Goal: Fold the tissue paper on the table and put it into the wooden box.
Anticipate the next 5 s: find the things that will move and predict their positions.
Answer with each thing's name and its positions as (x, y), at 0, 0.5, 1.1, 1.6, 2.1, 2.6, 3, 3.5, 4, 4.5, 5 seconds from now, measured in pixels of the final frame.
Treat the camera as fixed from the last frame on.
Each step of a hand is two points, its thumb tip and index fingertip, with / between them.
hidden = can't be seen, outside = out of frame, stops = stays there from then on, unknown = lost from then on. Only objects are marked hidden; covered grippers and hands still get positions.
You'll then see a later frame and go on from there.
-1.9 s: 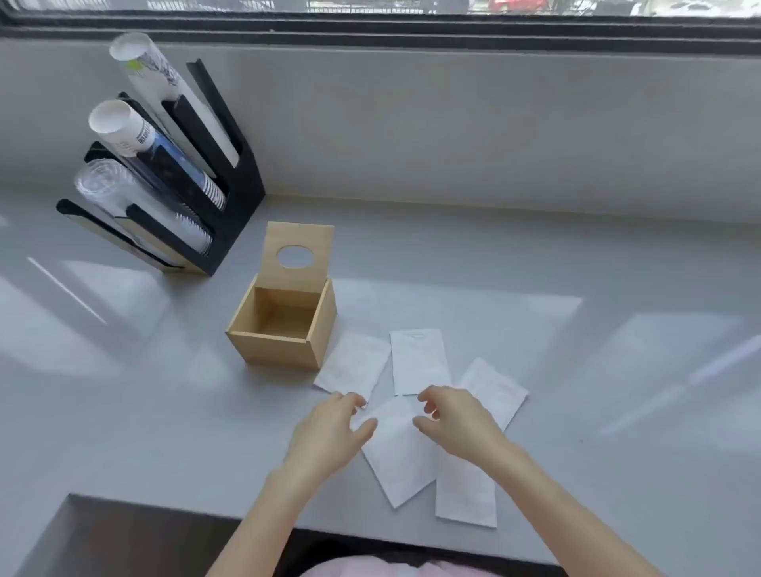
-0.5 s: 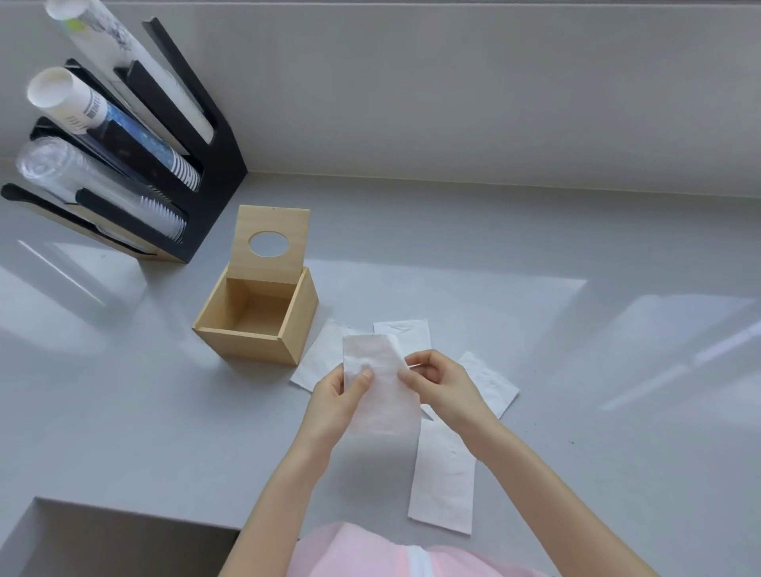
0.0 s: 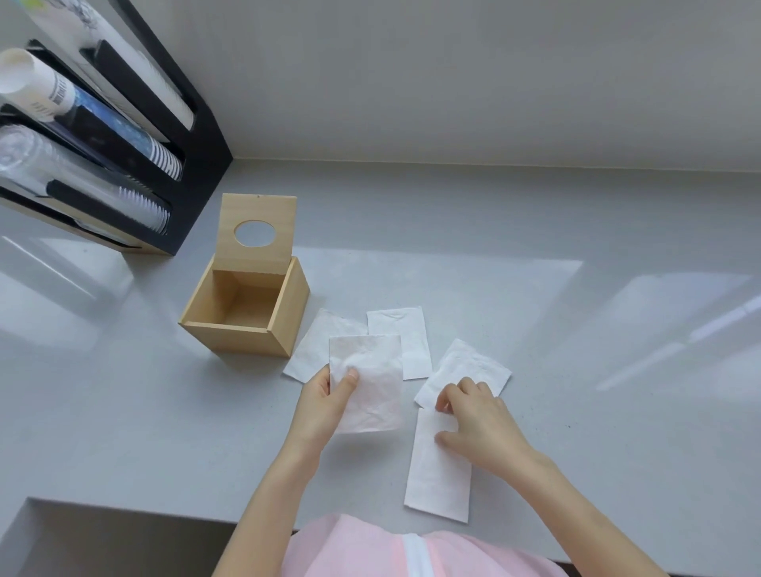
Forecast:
white folded tissue: (439, 466) (436, 459) (421, 402) (403, 402) (386, 395) (382, 395) (369, 393) hidden hidden hidden hidden
white folded tissue: (468, 371) (468, 371) (468, 371) (468, 371) (468, 371) (464, 404) (472, 414) (392, 406) (378, 400) (354, 395) (290, 407)
white folded tissue: (405, 334) (405, 334) (405, 334) (405, 334) (405, 334) (405, 334) (405, 334) (405, 334) (405, 334) (398, 343) (390, 350)
left hand: (356, 366)/(365, 363) (359, 372)/(369, 368) (368, 374)/(393, 379) (384, 380)/(407, 382) (372, 384)/(391, 383) (367, 384)/(385, 381) (355, 379)/(373, 372) (354, 369)/(389, 369) (358, 384)/(377, 377) (341, 384)/(358, 375) (309, 386)/(328, 378)
right hand: (436, 422)/(436, 399) (450, 406)/(442, 407) (413, 352)/(410, 360) (395, 351)/(383, 352) (467, 372)/(485, 349) (475, 383)/(475, 368) (444, 372)/(441, 365) (394, 373)/(386, 362) (390, 351)/(388, 350) (408, 341)/(424, 313) (404, 332)/(403, 333)

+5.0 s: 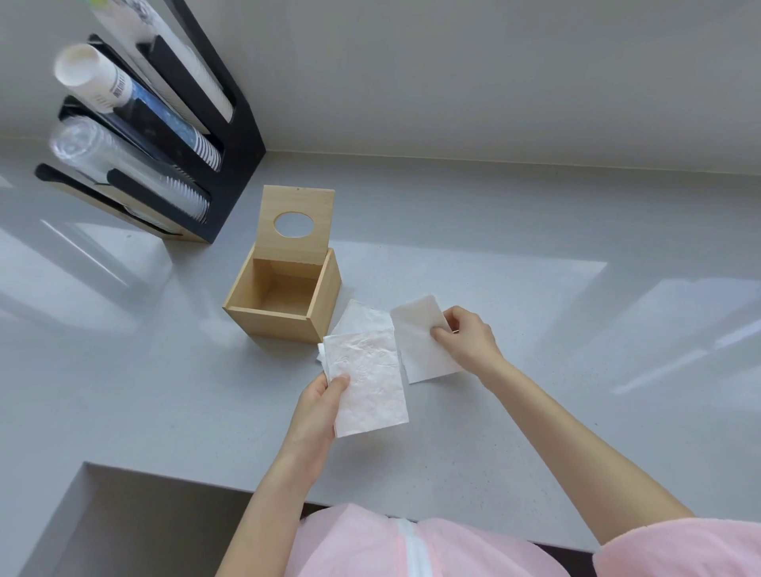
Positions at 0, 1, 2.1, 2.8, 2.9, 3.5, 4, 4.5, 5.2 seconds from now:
white folded tissue: (424, 340) (285, 356) (274, 361) (280, 365) (278, 374) hidden hidden hidden hidden
white folded tissue: (359, 321) (359, 321) (365, 337) (378, 321) (356, 326) (317, 383) (279, 386) (251, 353) (272, 356)
left hand: (346, 372)/(364, 364) (293, 343)/(328, 346) (302, 368)/(312, 361) (304, 370)/(317, 362) (306, 369)/(321, 361) (290, 362)/(320, 362) (253, 355)/(295, 360) (235, 346)/(261, 334) (235, 332)/(240, 333)
right hand: (436, 324)/(435, 325) (335, 354)/(333, 360) (373, 337)/(392, 320) (384, 307)/(376, 307) (371, 312)/(360, 309) (328, 366)/(334, 375) (296, 365)/(304, 379) (266, 366)/(287, 361) (310, 345)/(311, 339)

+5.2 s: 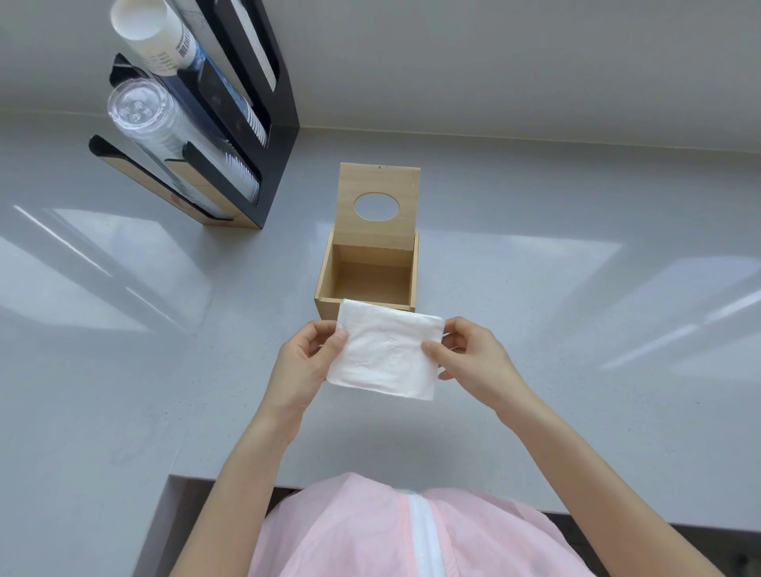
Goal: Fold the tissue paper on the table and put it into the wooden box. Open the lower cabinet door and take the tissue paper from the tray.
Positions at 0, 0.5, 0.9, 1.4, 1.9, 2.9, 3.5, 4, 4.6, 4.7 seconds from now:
white folded tissue: (385, 350) (372, 264) (374, 273) (371, 290) stops
left hand: (343, 325)/(351, 327) (334, 248)/(326, 248) (340, 254)/(338, 254) (341, 276)/(350, 276) (345, 276)/(348, 284) (351, 310)/(354, 287) (389, 492)/(370, 435) outside/(338, 518) outside/(310, 568) outside/(315, 567)
right hand: (424, 336)/(422, 331) (411, 248)/(411, 247) (416, 255)/(412, 262) (396, 280)/(388, 285) (404, 281)/(407, 296) (404, 325)/(399, 277) (451, 488)/(450, 411) outside/(435, 506) outside outside

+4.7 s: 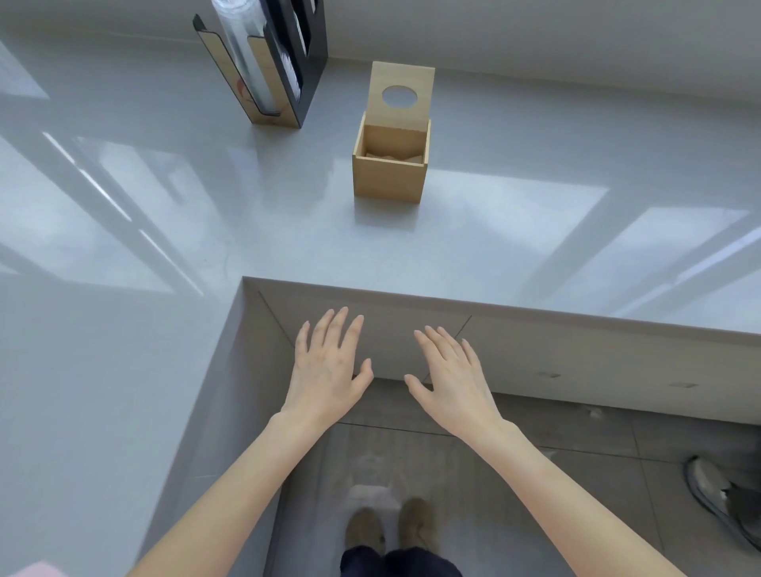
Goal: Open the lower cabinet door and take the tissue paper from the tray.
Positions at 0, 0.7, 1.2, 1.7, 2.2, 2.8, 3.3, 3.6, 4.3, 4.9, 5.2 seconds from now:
white cabinet door: (375, 335) (375, 335) (375, 335) (363, 344) (342, 363) (307, 393) (281, 407) (277, 404) (242, 390) stops
left hand: (365, 354)/(356, 309) (399, 354)/(392, 315) (403, 330)/(395, 299) (400, 350)/(396, 324) (390, 378)/(377, 365) (317, 441)/(315, 417) (273, 463)/(274, 429) (272, 462)/(269, 426) (332, 417)/(320, 379) (340, 369)/(328, 337) (333, 353)/(323, 324)
right hand: (407, 366)/(416, 322) (423, 360)/(425, 322) (441, 346)/(440, 310) (448, 367)/(435, 339) (421, 403)/(409, 388) (330, 500)/(322, 462) (266, 536)/(270, 480) (267, 533)/(274, 485) (361, 431)/(366, 384) (364, 380)/(369, 344) (351, 363)/(360, 329)

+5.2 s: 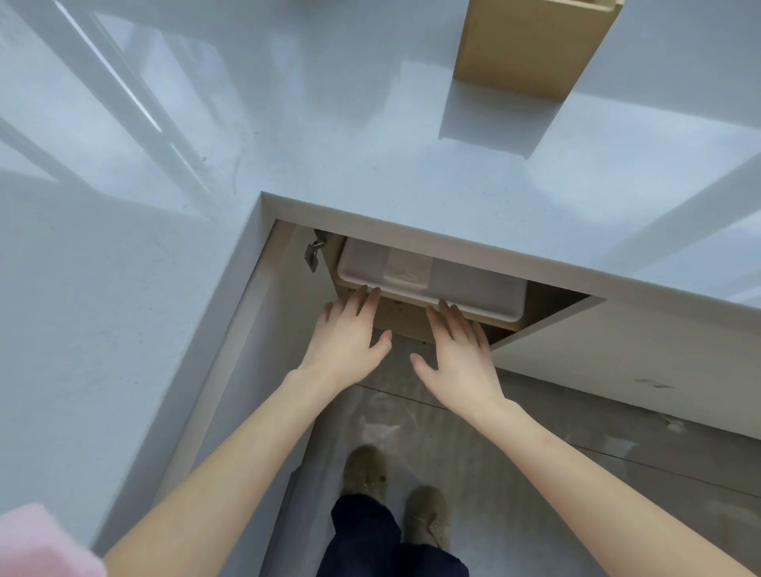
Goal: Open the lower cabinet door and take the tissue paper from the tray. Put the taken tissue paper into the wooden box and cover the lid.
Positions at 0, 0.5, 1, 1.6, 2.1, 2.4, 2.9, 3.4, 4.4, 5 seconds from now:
stack of white tissues: (408, 269) (408, 269) (411, 259) (416, 256) (400, 309) (396, 337) (400, 361) (410, 325) (513, 177) outside
left hand: (387, 327)/(375, 282) (393, 299)/(384, 268) (402, 269)/(385, 260) (405, 271)/(394, 262) (389, 297)/(389, 297) (388, 313)/(392, 306) (387, 330)/(391, 321) (374, 296)/(395, 275) (471, 130)/(463, 132) outside
right hand: (412, 345)/(428, 297) (417, 314)/(433, 279) (419, 262)/(424, 275) (418, 263)/(426, 261) (409, 317)/(409, 302) (410, 340)/(410, 322) (419, 353)/(416, 340) (441, 339)/(415, 328) (566, 165)/(541, 167) outside

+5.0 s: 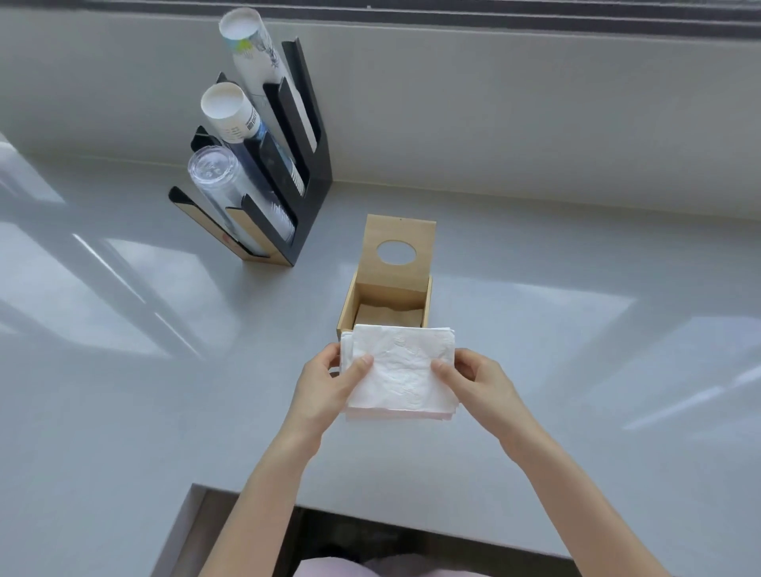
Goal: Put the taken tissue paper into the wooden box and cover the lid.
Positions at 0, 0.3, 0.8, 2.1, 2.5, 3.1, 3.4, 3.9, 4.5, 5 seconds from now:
stack of white tissues: (400, 371) (397, 334) (391, 305) (391, 319) stops
wooden box lid with oval hole: (396, 252) (396, 252) (396, 252) (396, 252) (396, 252) (396, 252) (395, 254) (395, 253) (392, 267) (389, 288)
left hand: (368, 354)/(368, 347) (367, 312)/(351, 303) (367, 284)/(349, 281) (365, 298)/(367, 291) (366, 322)/(358, 324) (363, 269)/(368, 258) (373, 255)/(354, 232) (369, 252)/(365, 240) (359, 266)/(359, 265) (361, 304)/(367, 276)
right hand: (436, 358)/(426, 361) (431, 319)/(428, 318) (421, 289)/(426, 289) (419, 300)/(408, 299) (420, 323)/(415, 330) (431, 270)/(419, 267) (413, 258)/(427, 239) (415, 258)/(420, 244) (432, 274)/(427, 272) (417, 314)/(410, 289)

